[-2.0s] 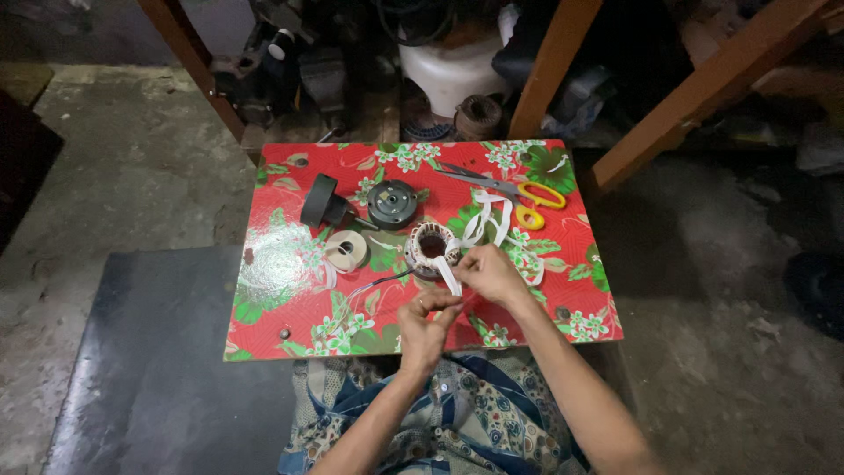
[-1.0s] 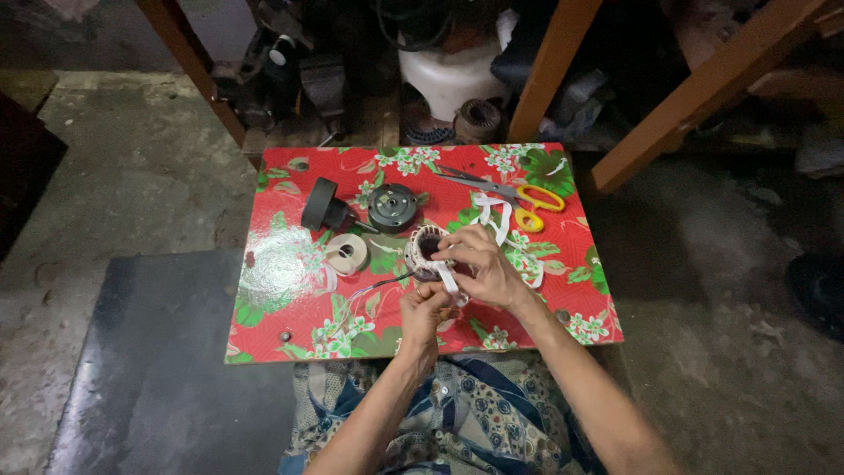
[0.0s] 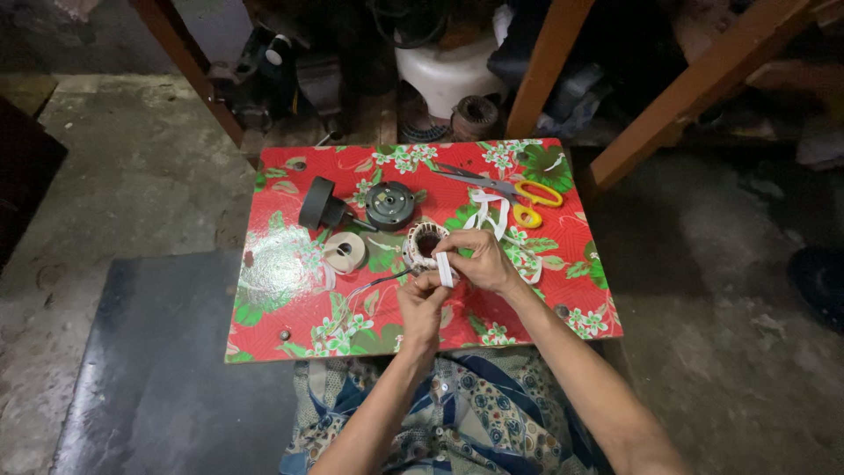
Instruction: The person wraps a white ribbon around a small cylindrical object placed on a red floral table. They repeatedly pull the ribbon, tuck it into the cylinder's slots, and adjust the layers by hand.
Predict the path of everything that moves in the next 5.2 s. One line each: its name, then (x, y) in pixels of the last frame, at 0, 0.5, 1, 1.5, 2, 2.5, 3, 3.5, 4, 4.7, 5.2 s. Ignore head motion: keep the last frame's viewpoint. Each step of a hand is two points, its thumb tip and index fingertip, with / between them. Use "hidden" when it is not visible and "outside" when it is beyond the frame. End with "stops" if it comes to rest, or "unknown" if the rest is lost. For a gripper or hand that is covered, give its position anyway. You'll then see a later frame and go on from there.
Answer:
white ribbon: (444, 269) (455, 271) (456, 252) (436, 256) (436, 251) (438, 250) (438, 267) (438, 291) (441, 296) (437, 292) (435, 288)
left hand: (447, 288)/(452, 283) (455, 300)/(460, 282) (436, 277)/(440, 249) (426, 282)/(430, 262) (449, 296)/(432, 265) (444, 295)/(431, 268) (432, 277)/(429, 258) (428, 279)/(437, 266) stops
right hand: (446, 256)/(438, 253) (451, 257)/(443, 254) (453, 234)/(448, 240) (443, 237)/(444, 242) (436, 226)/(443, 236) (437, 223)/(439, 233) (440, 256)/(438, 255) (444, 289)/(438, 280) (463, 270)/(458, 240) (451, 257)/(445, 250) (428, 243)/(432, 236)

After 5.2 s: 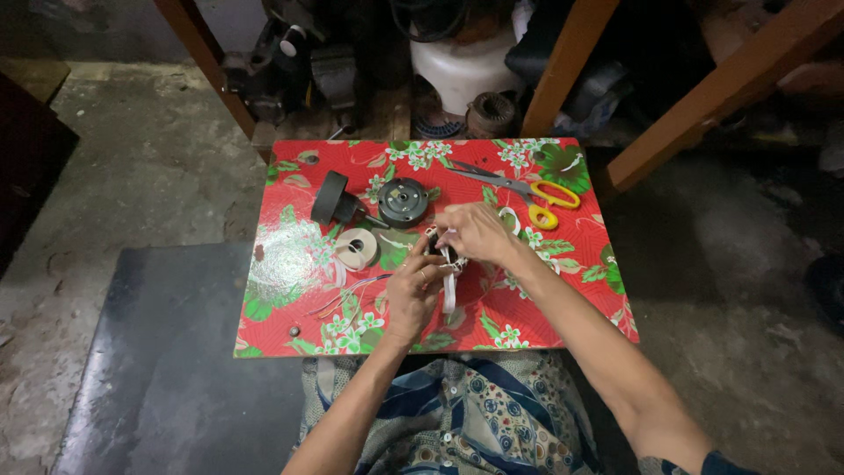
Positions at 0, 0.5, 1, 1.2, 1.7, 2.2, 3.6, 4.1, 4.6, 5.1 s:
white ribbon: (450, 286) (446, 245) (440, 217) (438, 215) (438, 210) (436, 206) (437, 218) (437, 221) (440, 222) (445, 237)
left hand: (445, 281)/(453, 268) (443, 281)/(455, 268) (444, 280)/(453, 270) (443, 278)/(452, 269) (438, 281)/(450, 268) (451, 281)/(450, 264) (438, 219)/(436, 221) (439, 211)/(434, 215) (443, 206)/(436, 215) (466, 281)/(445, 249)
right hand: (443, 241)/(448, 234) (435, 213)/(443, 202) (429, 164)/(432, 155) (420, 170)/(429, 157) (425, 155)/(437, 146) (418, 153)/(429, 145) (452, 229)/(458, 210) (444, 249)/(447, 242) (442, 247)/(445, 244) (440, 232)/(453, 241)

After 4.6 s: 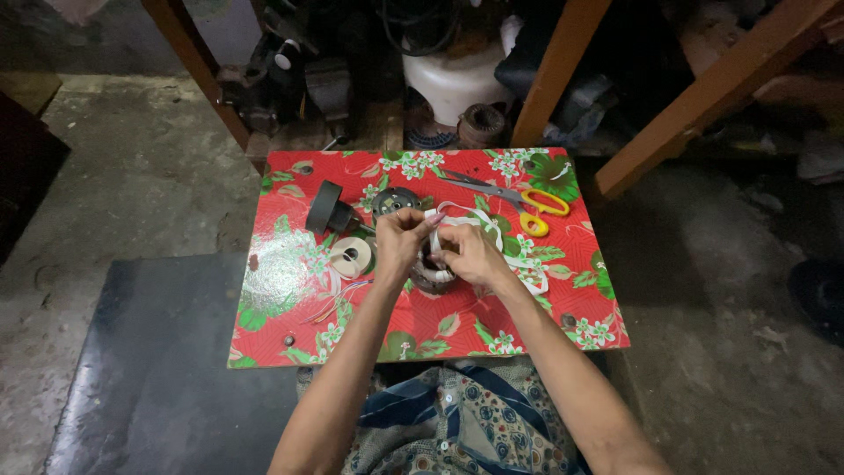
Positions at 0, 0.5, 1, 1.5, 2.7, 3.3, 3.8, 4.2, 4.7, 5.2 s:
white ribbon: (434, 232) (439, 247) (440, 248) (440, 247) (439, 241) (433, 234) (434, 231) (438, 226) (437, 228) (444, 244)
left hand: (436, 216)/(430, 225) (460, 290)/(439, 259) (444, 282)/(443, 266) (442, 282)/(445, 273) (442, 256)/(433, 245) (439, 241)/(431, 248) (441, 243)/(439, 245) (439, 231)/(438, 234) (441, 224)/(438, 227) (455, 301)/(425, 219)
right hand: (436, 257)/(439, 253) (434, 241)/(447, 251) (433, 233)/(445, 242) (434, 229)/(447, 242) (435, 235)/(444, 238) (427, 223)/(432, 227) (449, 211)/(445, 212) (440, 253)/(441, 236) (432, 252)/(435, 246) (439, 239)/(447, 248)

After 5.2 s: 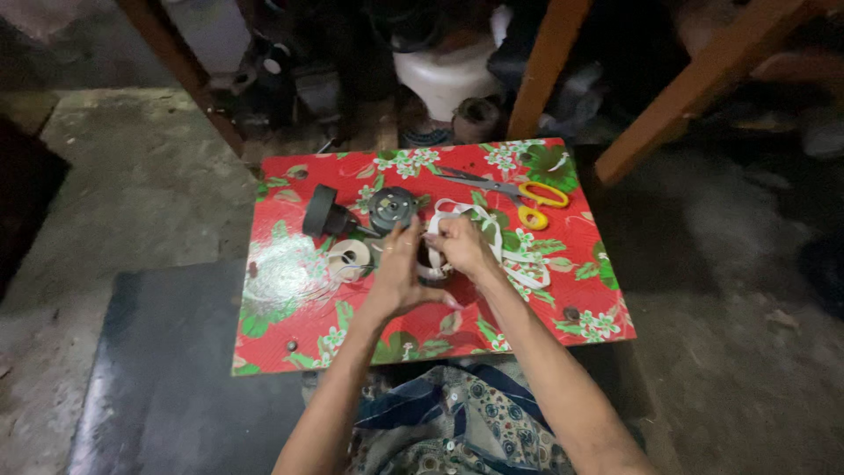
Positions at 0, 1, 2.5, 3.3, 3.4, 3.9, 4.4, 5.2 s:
white ribbon: (434, 244) (429, 249) (424, 237) (453, 223) stops
left hand: (448, 301)/(413, 221) (451, 279)/(418, 226) (431, 245)/(426, 236) stops
right hand: (429, 240)/(438, 248) (425, 227)/(436, 247) (427, 227)/(430, 227) (476, 250)/(480, 242) (472, 255)/(480, 246) (487, 245)/(492, 237) (461, 274)/(454, 254) (460, 273)/(467, 273)

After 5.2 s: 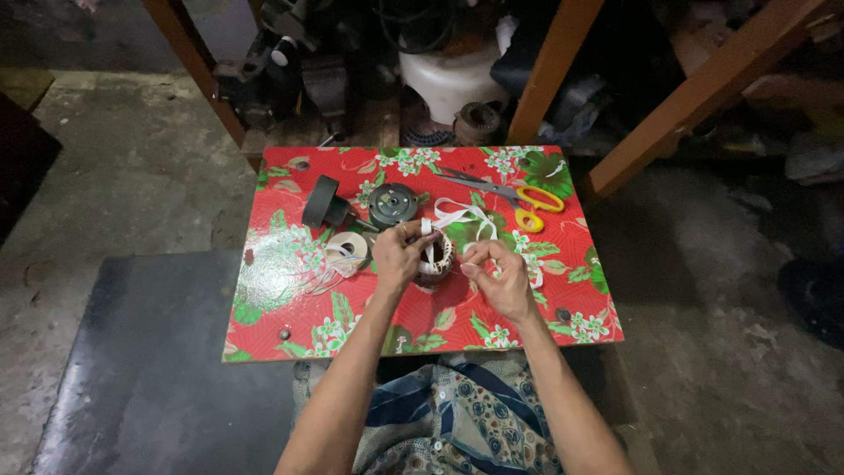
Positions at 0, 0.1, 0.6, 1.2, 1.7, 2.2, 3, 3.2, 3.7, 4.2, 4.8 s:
white ribbon: (456, 219) (457, 219) (456, 222) (457, 221) (456, 221) (455, 221) (452, 217) (453, 217) (450, 219) (436, 261) (434, 260)
right hand: (464, 266)/(471, 267) (463, 268)/(470, 269) (454, 267)/(462, 270) (454, 268)/(462, 275) (444, 275)/(450, 278) (440, 282)/(446, 282) (446, 277)/(440, 255) (444, 278)/(440, 260) (447, 282)/(437, 263) (439, 258)/(439, 254) (434, 249)/(431, 241)

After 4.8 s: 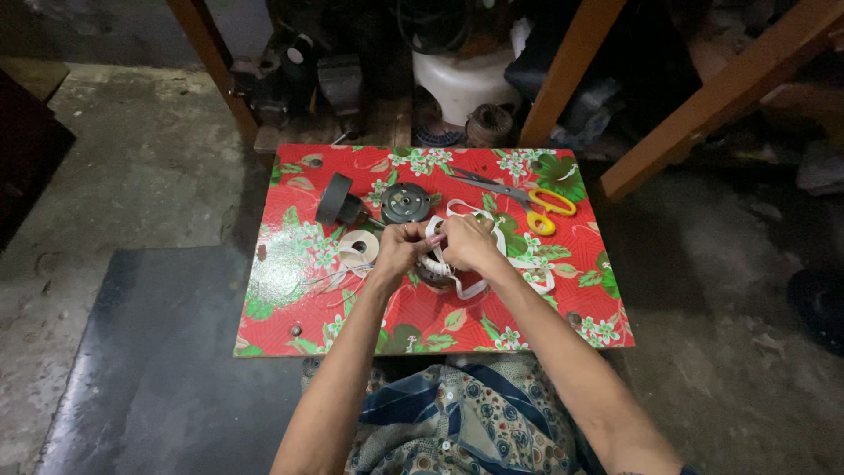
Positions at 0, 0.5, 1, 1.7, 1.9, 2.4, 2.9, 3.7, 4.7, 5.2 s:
white ribbon: (446, 261) (448, 259) (447, 254) (469, 217) (475, 225) (457, 251) (453, 248) (466, 253) (476, 242) (464, 266)
left hand: (439, 238)/(439, 239) (439, 240)/(436, 243) (439, 241)/(436, 242) (439, 241)/(442, 236) (438, 241)/(440, 236) (442, 244)/(440, 243) (446, 245)/(446, 243) (435, 253)/(440, 246) stops
right hand: (446, 250)/(443, 242) (444, 250)/(442, 243) (449, 224)/(448, 218) (507, 80)/(519, 86) (604, 21)/(619, 22) (454, 234)/(454, 226) (442, 216)/(445, 203) (496, 257)/(496, 252) (569, 138)/(570, 132) (466, 255)/(461, 244)

